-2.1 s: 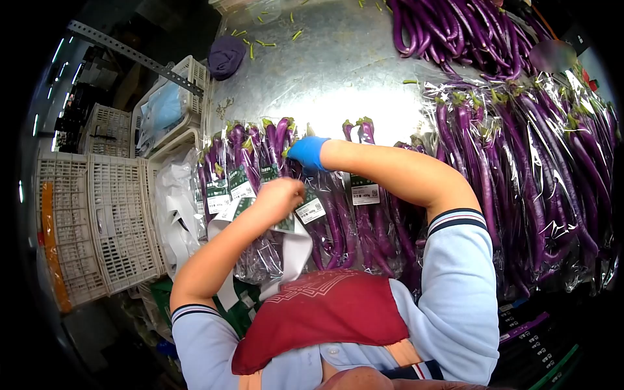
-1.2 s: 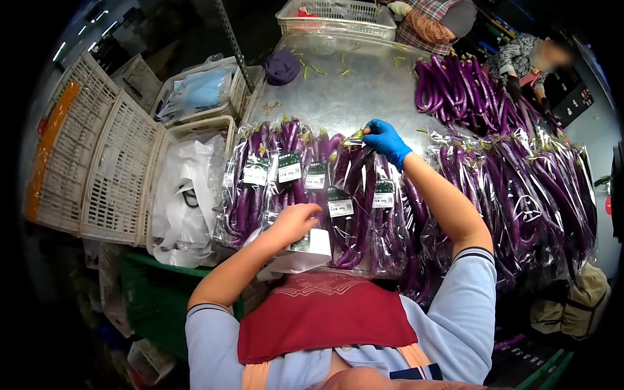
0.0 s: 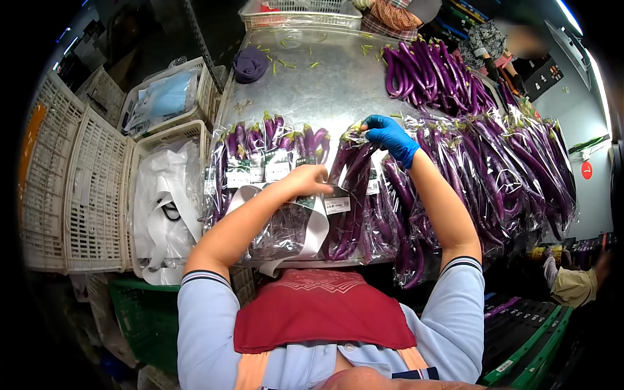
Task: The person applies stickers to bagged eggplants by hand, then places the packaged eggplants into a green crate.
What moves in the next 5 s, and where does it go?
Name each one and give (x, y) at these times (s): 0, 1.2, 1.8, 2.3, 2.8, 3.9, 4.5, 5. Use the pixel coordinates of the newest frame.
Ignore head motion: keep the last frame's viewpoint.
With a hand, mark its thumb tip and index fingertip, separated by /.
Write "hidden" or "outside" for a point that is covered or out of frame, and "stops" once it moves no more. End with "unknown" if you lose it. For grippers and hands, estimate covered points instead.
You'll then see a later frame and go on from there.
strip of label stickers: (307, 207) (289, 234) (192, 288) (202, 298) (203, 277) (295, 240) (285, 238) (284, 250)
bag of eggplants: (347, 195) (325, 199) (269, 192) stops
bag of eggplants: (378, 205) (378, 205) (365, 196) (361, 202) (307, 180) (311, 173) stops
left hand: (330, 189)/(324, 180) (303, 172)/(316, 181) (172, 273)/(177, 267) (179, 290)/(191, 289) (162, 253)/(186, 256) (275, 212)/(294, 209) (282, 255)/(285, 243) (292, 269)/(295, 262)
right hand: (368, 135)/(363, 129) (337, 181)/(332, 160) (355, 194)/(371, 169) (354, 193)/(366, 169) (332, 182)/(347, 155) (337, 212)/(331, 207) (299, 198)/(299, 188) (301, 266)/(297, 258)

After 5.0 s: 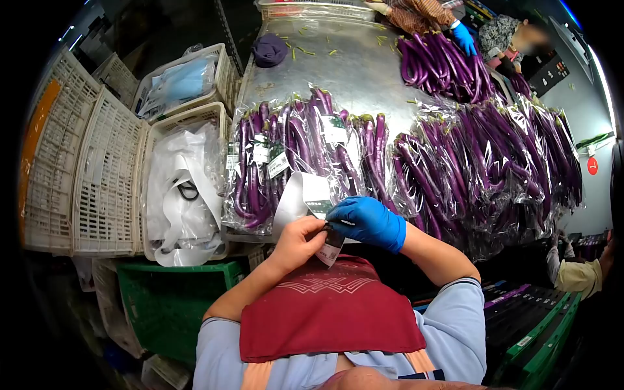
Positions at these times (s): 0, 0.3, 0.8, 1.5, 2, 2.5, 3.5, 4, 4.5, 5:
strip of label stickers: (317, 214) (334, 223) (334, 219) (321, 214) (184, 266) (264, 248) (339, 225) (348, 204) (342, 205) (352, 235)
bag of eggplants: (372, 161) (372, 161) (372, 161) (374, 164) (389, 146) (259, 163) (259, 168) stops
green and white label sticker: hidden (362, 179) (391, 107) (378, 146) (387, 126) (255, 147) stops
left hand: (324, 234)/(327, 227) (321, 238)/(328, 231) (323, 235)/(329, 228) (311, 224)/(315, 210) (170, 269)/(160, 243) (249, 253)/(252, 224) (325, 216)/(328, 200) (337, 198)/(334, 180) (336, 222)/(340, 215) (347, 238)/(351, 235)
right hand: (335, 228)/(331, 221) (378, 164)/(371, 164) (393, 126)/(395, 125) (365, 176)/(370, 162) (389, 159)/(392, 126) (260, 195)/(263, 165) (398, 135)/(394, 135) (371, 175)/(355, 179) (356, 192)/(358, 181) (367, 206)/(362, 202)

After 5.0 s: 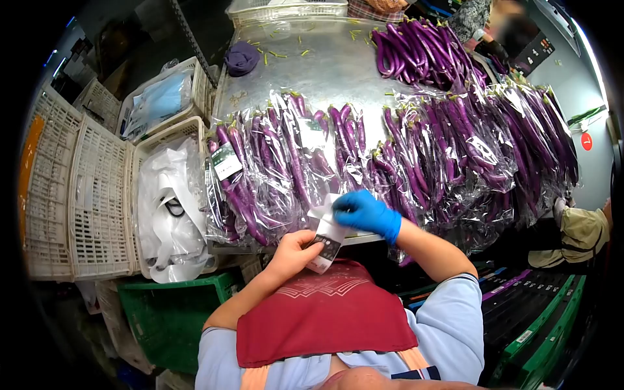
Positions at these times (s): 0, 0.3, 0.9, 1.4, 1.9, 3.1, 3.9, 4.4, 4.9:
strip of label stickers: (327, 242) (328, 229) (309, 251) (290, 261) (278, 272) (355, 227) (367, 261) (366, 259) (362, 263)
bag of eggplants: (349, 156) (349, 156) (349, 156) (373, 130) (285, 155) (298, 161) stops
bag of eggplants: hidden hidden hidden hidden (399, 171) (399, 171) (399, 171) (384, 172) (399, 169)
green and white label sticker: (330, 210) (374, 109) (353, 146) (375, 137) (282, 140) stops
green and white label sticker: hidden hidden hidden hidden hidden (358, 213) (400, 131) (377, 158) (398, 144)
left hand: (321, 246)/(326, 242) (314, 252)/(321, 245) (301, 255)/(306, 244) (279, 271)/(286, 253) (267, 284)/(274, 265) (345, 236)/(348, 231) (358, 260)/(359, 258) stops
right hand: (340, 211)/(336, 207) (383, 107)/(383, 108) (367, 129)/(373, 126) (380, 98)/(374, 100) (304, 136)/(306, 129) (375, 187)/(376, 179) (413, 124)/(412, 124) (388, 169)/(391, 163) (403, 161)/(399, 155)

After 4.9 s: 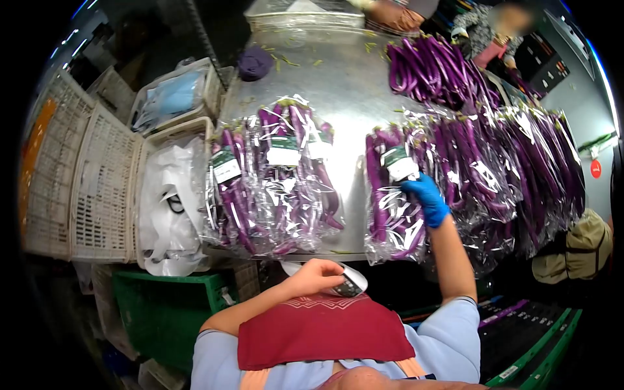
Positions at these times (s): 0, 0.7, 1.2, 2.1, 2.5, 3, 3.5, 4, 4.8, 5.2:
strip of label stickers: (348, 282) (332, 288) (354, 289) (354, 246) (349, 265) (350, 284) (347, 288) (352, 281) (342, 281) (340, 281)
bag of eggplants: (395, 190) (260, 185) stops
bag of eggplants: hidden hidden (458, 171) (367, 192) (367, 192) (367, 192) (367, 192) (367, 192) (308, 136) (302, 151)
green and white label sticker: (399, 164) (252, 154) stops
green and white label sticker: hidden hidden hidden hidden (354, 250) (351, 271) (387, 137) (365, 178) (318, 126) (301, 129)
left hand: (343, 280)/(345, 276) (323, 286)/(327, 283) (346, 284)/(349, 281) (347, 250)/(353, 234) (345, 268)/(350, 265) (349, 280)/(352, 281) (342, 286)/(344, 284) (347, 281)/(349, 279) (339, 280)/(341, 282) (335, 279)/(340, 277)
right hand: (401, 182)/(399, 175) (323, 167)/(340, 138) (464, 177)/(474, 165) (378, 224)/(375, 228) (368, 248)/(370, 241) (357, 271)/(359, 266) (399, 138)/(401, 140) (378, 172)/(381, 166) (311, 104)/(310, 109) (351, 141)/(358, 121)

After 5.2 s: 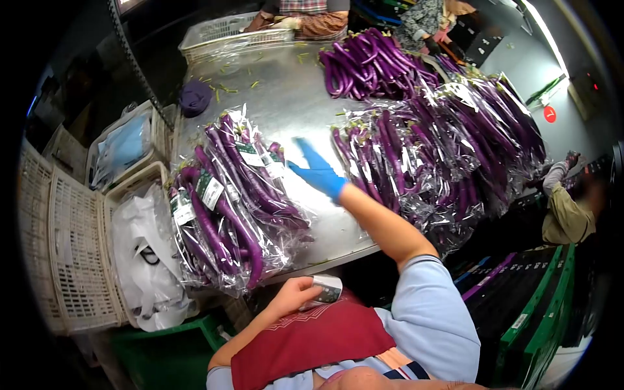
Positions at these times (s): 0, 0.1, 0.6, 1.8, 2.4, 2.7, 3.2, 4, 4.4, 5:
strip of label stickers: (326, 290) (327, 289) (343, 276) (337, 288) (337, 288) (337, 282) (332, 280) (344, 274) (335, 251) (342, 254)
bag of eggplants: hidden (384, 150) (361, 160) (330, 199) (330, 199) (326, 198) (319, 203) (312, 196) stops
bag of eggplants: hidden hidden hidden hidden hidden hidden hidden (385, 173) (340, 188) (343, 188)
green and white label sticker: hidden hidden hidden (335, 277) (331, 150) (322, 188) (310, 194) (307, 183) stops
left hand: (320, 289)/(324, 286) (322, 289)/(326, 285) (334, 270)/(341, 265) (334, 281)/(335, 284) (337, 289)/(337, 293) (334, 287)/(334, 290) (329, 281)/(332, 281) (343, 273)/(347, 267) (335, 254)/(332, 239) (326, 246)/(332, 252)
right hand: (299, 155)/(302, 134) (360, 154)/(371, 130) (373, 187)/(373, 160) (338, 276)/(333, 269) (341, 145)/(342, 144) (329, 206)/(326, 201) (320, 184)/(320, 191) (389, 164)/(391, 154) (352, 176)/(355, 169) (351, 244)/(351, 236)

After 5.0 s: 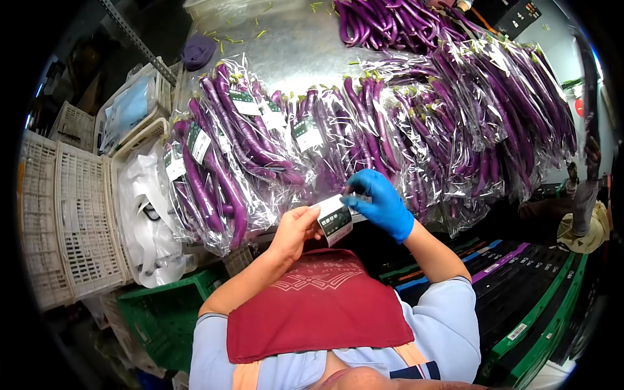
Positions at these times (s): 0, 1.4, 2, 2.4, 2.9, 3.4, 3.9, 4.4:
strip of label stickers: (334, 218) (329, 249) (329, 247) hidden hidden hidden hidden hidden
bag of eggplants: (341, 141) (341, 141) (341, 141) (341, 141) (347, 139) (345, 142) (334, 130) (343, 139)
green and white label sticker: (336, 224) (341, 133) (346, 123) (357, 131) (343, 126) (342, 125) (331, 114) (340, 120)
left hand: (318, 208)/(324, 214) (320, 233)/(318, 243) (325, 232)/(317, 236) (354, 215)/(351, 203) (354, 202)/(355, 176) (353, 187)/(337, 158) (343, 200)/(346, 174) (326, 274)/(330, 274)
right hand: (344, 208)/(346, 199) (335, 122)/(328, 114) (368, 123)/(364, 117) (357, 117)/(347, 109) (341, 91)/(342, 82) (338, 120)/(343, 117) (341, 126)/(349, 111) (404, 187)/(407, 177)

